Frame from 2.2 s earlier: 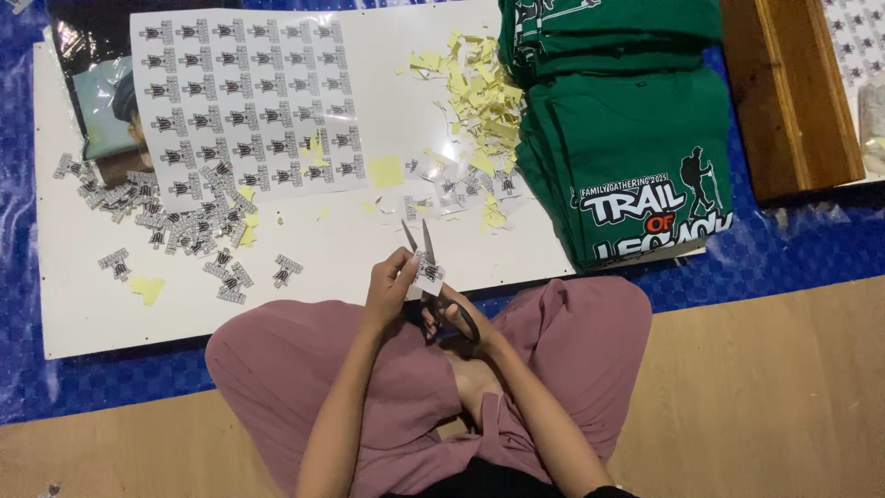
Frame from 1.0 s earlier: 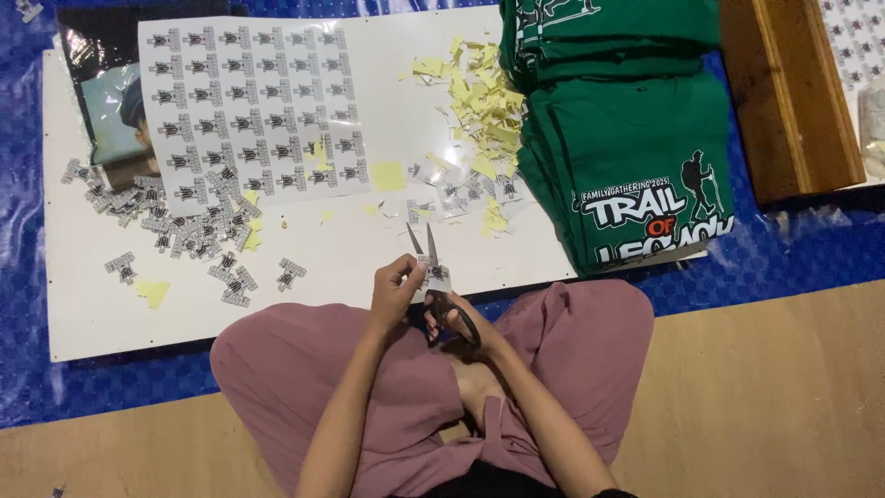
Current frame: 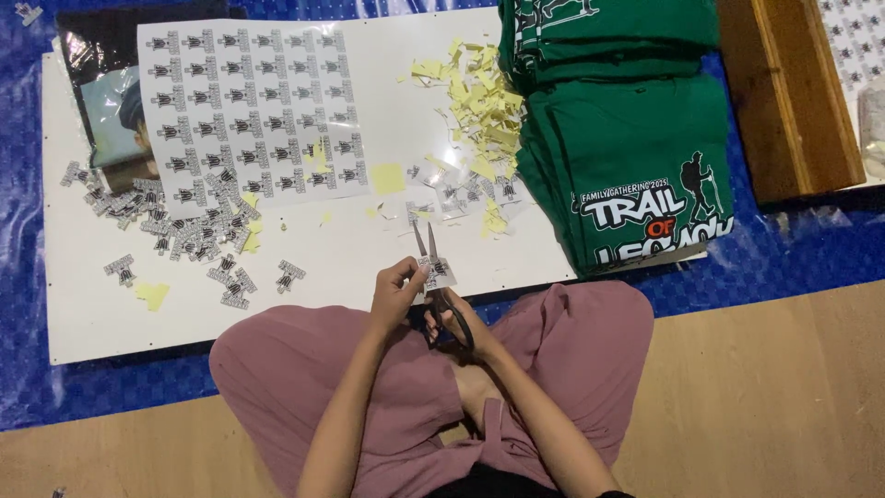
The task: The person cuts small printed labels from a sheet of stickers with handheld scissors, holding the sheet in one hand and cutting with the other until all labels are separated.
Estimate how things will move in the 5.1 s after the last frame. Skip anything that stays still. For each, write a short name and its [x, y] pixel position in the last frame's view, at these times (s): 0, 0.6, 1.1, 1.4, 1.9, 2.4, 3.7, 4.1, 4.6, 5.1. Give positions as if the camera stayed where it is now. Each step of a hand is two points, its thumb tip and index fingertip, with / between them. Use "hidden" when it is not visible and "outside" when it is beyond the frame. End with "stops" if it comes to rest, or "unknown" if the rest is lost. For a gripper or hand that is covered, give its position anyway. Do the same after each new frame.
small printed label piece: [437, 271] [429, 264] [426, 253] [425, 253] [426, 251] [426, 252] stops
left hand: [427, 268]/[422, 287] [417, 259]/[416, 278] stops
right hand: [443, 313]/[418, 291] [441, 300]/[423, 295] [428, 317]/[422, 305] stops

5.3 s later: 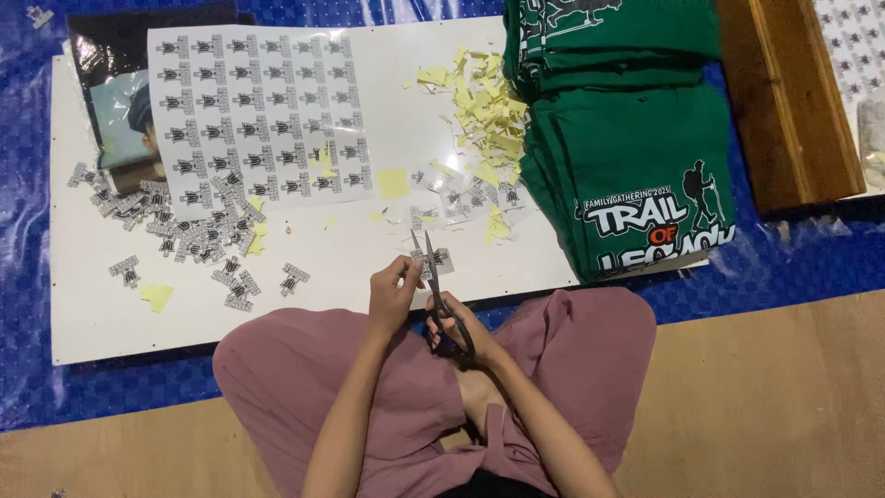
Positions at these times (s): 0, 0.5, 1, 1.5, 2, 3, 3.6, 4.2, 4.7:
left hand: [421, 261]/[420, 280] [436, 273]/[433, 288] stops

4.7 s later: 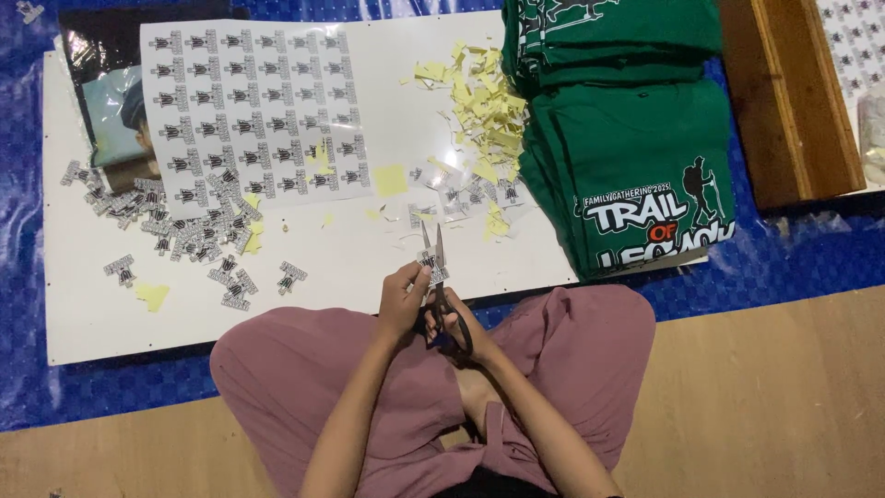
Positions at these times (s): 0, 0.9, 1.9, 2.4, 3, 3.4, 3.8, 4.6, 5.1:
black-handled scissors: [440, 288] [442, 288] [487, 276] [443, 307] [436, 302] stops
small printed label piece: [433, 267] [435, 272] [440, 284] [412, 280] [416, 282] [419, 283] stops
left hand: [428, 268]/[423, 292] [431, 275]/[431, 288] [442, 276]/[441, 289] [392, 268]/[405, 277] [412, 271]/[415, 288] stops
right hand: [451, 315]/[424, 304] [453, 317]/[423, 304] [453, 292]/[470, 278] [435, 336]/[436, 323] [440, 334]/[423, 321] [440, 329]/[421, 321] [439, 334]/[421, 326] [439, 332]/[415, 322] [445, 328]/[415, 319]

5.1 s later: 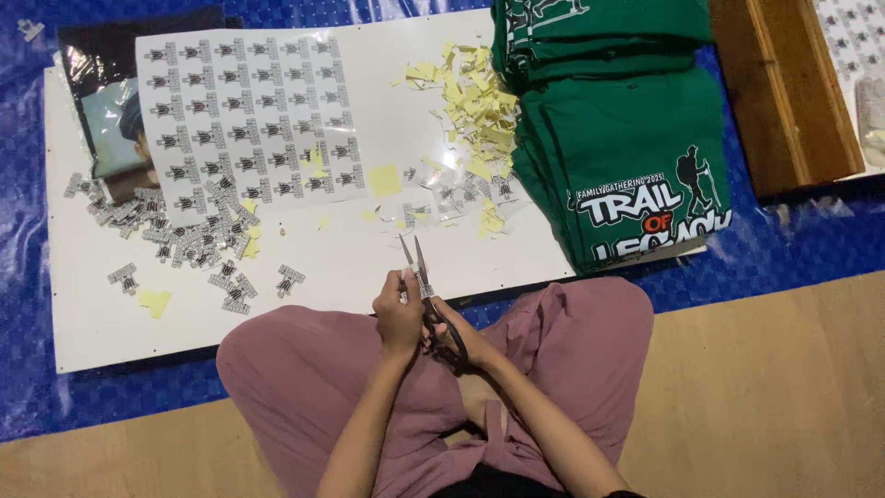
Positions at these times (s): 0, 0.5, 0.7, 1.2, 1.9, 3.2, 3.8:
small printed label piece: [418, 282] [419, 283] [418, 283] [422, 283] [422, 283] [395, 262] [406, 273]
left hand: [407, 273]/[411, 288] [408, 272]/[411, 286] [408, 273]/[412, 288] [408, 274]/[412, 288] [405, 274]/[411, 288] [396, 265]/[399, 269] [409, 275]/[405, 279]
right hand: [439, 324]/[412, 317] [436, 330]/[410, 314] [435, 329]/[410, 309] [437, 326]/[414, 308] [431, 330]/[411, 314] [428, 315]/[423, 293] [439, 319]/[427, 302]

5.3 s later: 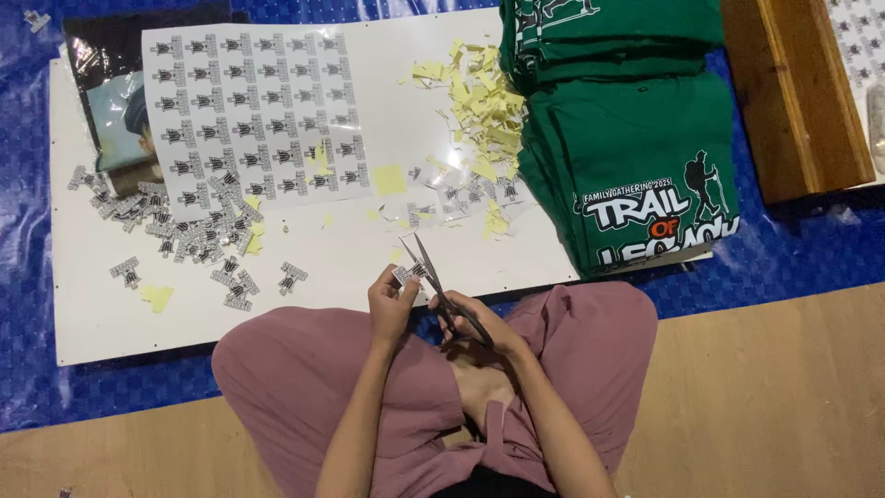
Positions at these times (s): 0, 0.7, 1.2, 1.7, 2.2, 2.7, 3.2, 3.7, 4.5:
black-handled scissors: [440, 292] [440, 293] [442, 293] [470, 277] [442, 306] [440, 296] [438, 293] [438, 293] [436, 302]
small printed label piece: [409, 275] [409, 275] [402, 269] [442, 293] [399, 270] [408, 271] [407, 270] stops
left hand: [416, 278]/[411, 282] [416, 279]/[412, 283] [406, 269]/[408, 276] [447, 301]/[441, 306] [399, 271]/[403, 280] [410, 270]/[413, 279] [408, 271]/[411, 278] [408, 271]/[411, 281] [399, 274]/[402, 282]
right hand: [453, 318]/[425, 308] [451, 316]/[430, 309] [456, 316]/[430, 311] [451, 310]/[461, 285] [440, 333]/[432, 326] [447, 322]/[428, 315] [450, 321]/[427, 313] [452, 322]/[427, 313] [447, 330]/[424, 320]

